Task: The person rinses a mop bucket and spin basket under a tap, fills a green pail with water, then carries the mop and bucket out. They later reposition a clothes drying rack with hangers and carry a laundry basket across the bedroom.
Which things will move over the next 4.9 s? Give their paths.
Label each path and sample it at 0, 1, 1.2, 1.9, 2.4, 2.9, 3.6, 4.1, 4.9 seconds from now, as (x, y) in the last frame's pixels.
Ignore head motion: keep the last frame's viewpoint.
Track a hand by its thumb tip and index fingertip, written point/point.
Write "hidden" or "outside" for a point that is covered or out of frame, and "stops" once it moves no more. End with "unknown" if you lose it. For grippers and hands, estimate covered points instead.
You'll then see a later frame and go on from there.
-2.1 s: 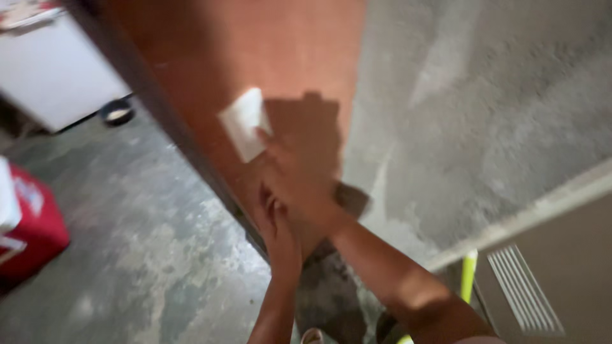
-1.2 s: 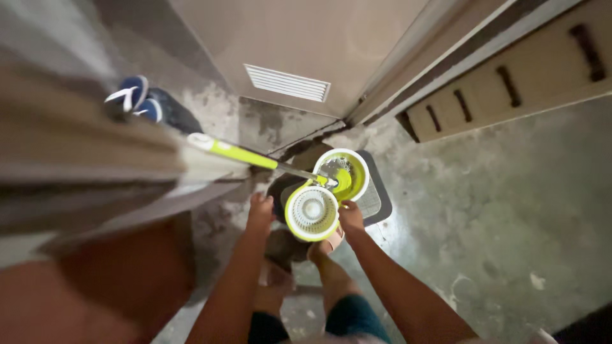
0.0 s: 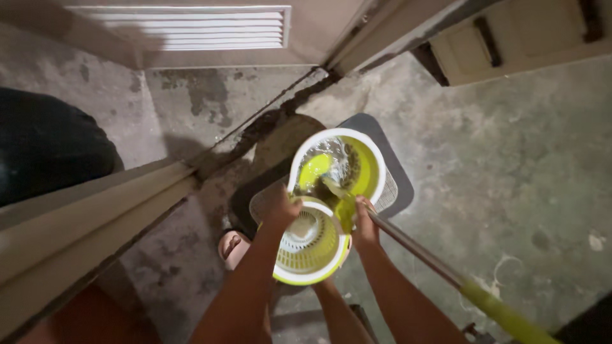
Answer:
lime green spin mop bucket: (325, 205) (267, 157) (263, 145) (229, 69) (182, 40) outside outside outside outside
beige door with vent and brass knob: (210, 29) (210, 29) (210, 29) (210, 29) outside hidden hidden hidden hidden
left hand: (301, 199)/(285, 184) (258, 155)/(252, 152) (258, 158)/(252, 154) (240, 109)/(237, 114) (212, 103)/(212, 107) (152, 36)/(154, 44) outside outside outside
right hand: (361, 200)/(358, 196) (301, 136)/(295, 132) (276, 114)/(269, 112) (199, 41)/(196, 46) (146, 8)/(143, 15) outside outside outside outside

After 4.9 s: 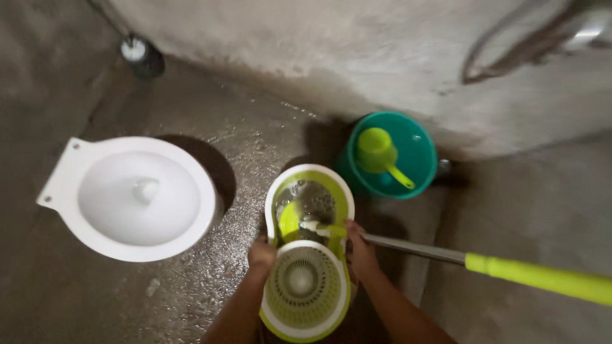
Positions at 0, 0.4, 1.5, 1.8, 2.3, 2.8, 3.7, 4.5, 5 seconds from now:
lime green spin mop bucket: (307, 250) (296, 224) (295, 217) stops
mop with lime green handle: (430, 251) (399, 230) (376, 108) (413, 28) (404, 5) (358, 68) (513, 95) (569, 185) (537, 182)
chrome tap handle: (588, 33) (588, 33) (588, 33) (588, 33) (588, 33) (588, 33) (488, 49) (572, 43) (572, 43)
left hand: (271, 242)/(269, 238) (262, 218)/(260, 215) (293, 197)/(278, 180) (332, 158)/(306, 146) (328, 116)/(297, 94) (353, 107)/(335, 116) (434, 144)/(412, 145) (470, 213)/(472, 189) (442, 192)/(439, 175)
right hand: (352, 227)/(345, 222) (336, 208)/(330, 206) (364, 81)/(361, 105) outside outside (445, 27)/outside (451, 57)/(445, 48) (509, 180)/(511, 179) (470, 189)/(472, 187)

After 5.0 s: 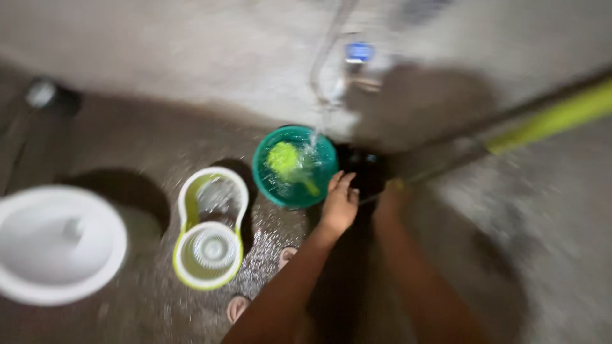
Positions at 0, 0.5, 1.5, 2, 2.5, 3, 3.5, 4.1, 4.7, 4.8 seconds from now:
lime green spin mop bucket: (210, 227) (221, 219) (216, 207) (209, 192) (177, 179) (165, 186) (194, 164) (203, 177) (190, 178) (190, 178)
mop with lime green handle: (430, 174) (386, 190) stops
lime green water dipper: (285, 161) (285, 161) (285, 161) (285, 161) (285, 161) (285, 161) (296, 165) (305, 154) (243, 137) (258, 144)
left hand: (353, 192)/(350, 175) (222, 250)/(209, 251) (218, 238)/(214, 247) (213, 173)/(213, 176) (256, 161)/(250, 145) (215, 161)/(202, 163) (207, 214)/(210, 214) (237, 205)/(221, 202) (226, 162)/(221, 157) (233, 165)/(230, 160)
right hand: (389, 182)/(392, 178) (244, 257)/(239, 252) (239, 254)/(235, 243) (225, 194)/(222, 181) (249, 172)/(242, 167) (220, 188)/(213, 177) (300, 183)/(304, 170) (316, 171)/(314, 181) (255, 161)/(262, 148) (261, 163)/(270, 146)

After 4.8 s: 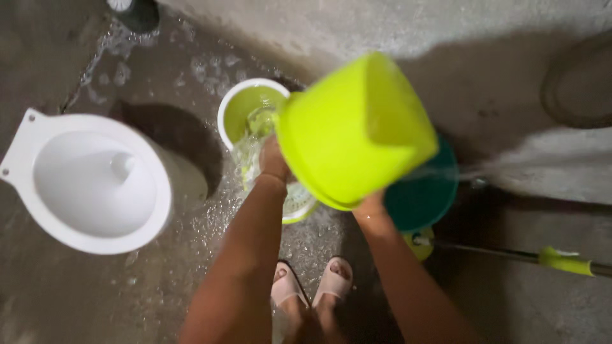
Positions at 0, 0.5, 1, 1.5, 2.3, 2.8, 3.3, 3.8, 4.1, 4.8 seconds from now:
lime green spin mop bucket: (258, 148) (268, 149) (274, 149) (262, 146) (267, 146) (270, 159) (277, 172) (264, 125) (265, 162) (288, 201)
lime green water dipper: (356, 132) (386, 167) (391, 176) (354, 174) (378, 171) (404, 151) (389, 125) (324, 117) (328, 127) (411, 164)
left hand: (305, 143)/(302, 135) (328, 200)/(311, 162) (333, 194)/(321, 170) (317, 181)/(306, 161) (287, 190)/(287, 163) (243, 100)/(227, 111) (292, 130)/(270, 123) (293, 170)/(295, 163) (289, 170)/(293, 160) (313, 148)/(288, 140)
right hand: (347, 155)/(364, 137) (391, 190)/(405, 185) (397, 202)/(393, 204) (345, 198)/(358, 186) (377, 183)/(377, 196) (393, 174)/(386, 187) (378, 161)/(376, 178) (333, 167)/(351, 162) (348, 183)/(355, 165) (402, 184)/(406, 187)

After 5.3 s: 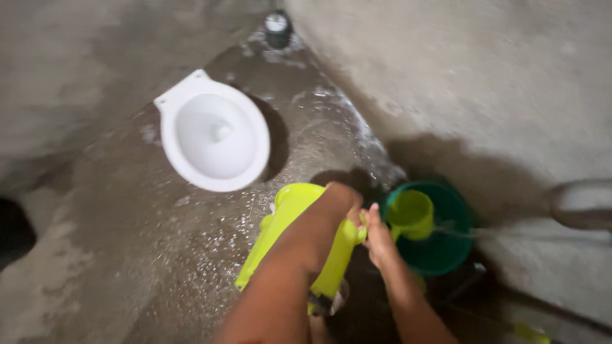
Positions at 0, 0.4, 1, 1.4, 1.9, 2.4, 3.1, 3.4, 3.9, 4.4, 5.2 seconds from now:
lime green spin mop bucket: (296, 244) (206, 269) (101, 211) (61, 199) (59, 204) (66, 224) stops
mop with lime green handle: (516, 328) (516, 328) (516, 328) (516, 328) (516, 328) (516, 328) (516, 328) outside (514, 310) (374, 168) (357, 143)
lime green water dipper: (410, 215) (410, 215) (410, 215) (410, 215) (410, 215) (410, 215) (410, 215) (410, 215) (410, 215) (410, 215) (386, 219)
left hand: (363, 221)/(355, 203) (270, 234)/(268, 213) (160, 251)/(157, 248) (131, 248)/(121, 232) (124, 244)/(109, 242) (213, 275)/(210, 259) (368, 274)/(377, 265) (488, 334)/(500, 329) (468, 331)/(481, 296) (383, 196)/(370, 192) (371, 144)/(363, 153)
right hand: (374, 207)/(358, 211) (289, 221)/(275, 228) (146, 233)/(148, 237) (120, 219)/(121, 221) (110, 223)/(114, 219) (234, 255)/(238, 255) (396, 276)/(399, 266) (552, 337)/outside (514, 300)/(523, 301) (419, 189)/(420, 180) (409, 221)/(412, 218)

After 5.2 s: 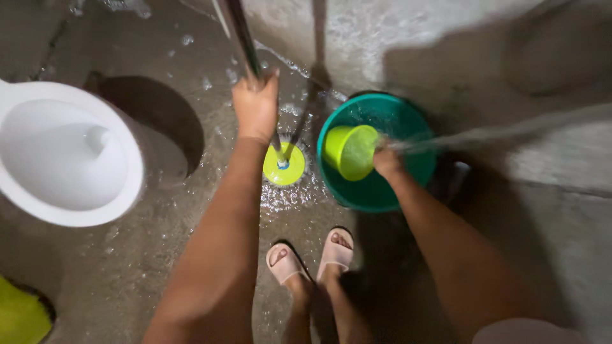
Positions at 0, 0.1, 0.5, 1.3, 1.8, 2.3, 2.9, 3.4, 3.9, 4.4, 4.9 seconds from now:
mop with lime green handle: (256, 81) (256, 74) (271, 68) (261, 83) (285, 95) (241, 46) (267, 79) (211, 79) (218, 102) (243, 105) (256, 106)
lime green water dipper: (352, 151) (355, 154) (358, 151) (363, 146) (356, 127) (361, 120) (351, 123) (384, 149) (365, 148) (350, 124) (344, 96)
left hand: (276, 75)/(274, 90) (277, 66)/(274, 78) (290, 58)/(283, 61) (281, 77)/(271, 82) (291, 125)/(283, 113) (271, 51)/(250, 57) (287, 94)/(279, 102) (238, 74)/(229, 109) (254, 105)/(247, 134) (270, 129)/(257, 127) (277, 112)/(269, 116)
right hand: (374, 144)/(377, 138) (371, 144)/(375, 136) (377, 172)/(369, 170) (362, 169)/(366, 173) (340, 172)/(342, 170) (346, 164)/(347, 165) (340, 176)/(349, 168) (370, 176)/(379, 171) (362, 163)/(373, 175) (347, 158)/(350, 155) (333, 147)/(345, 144)

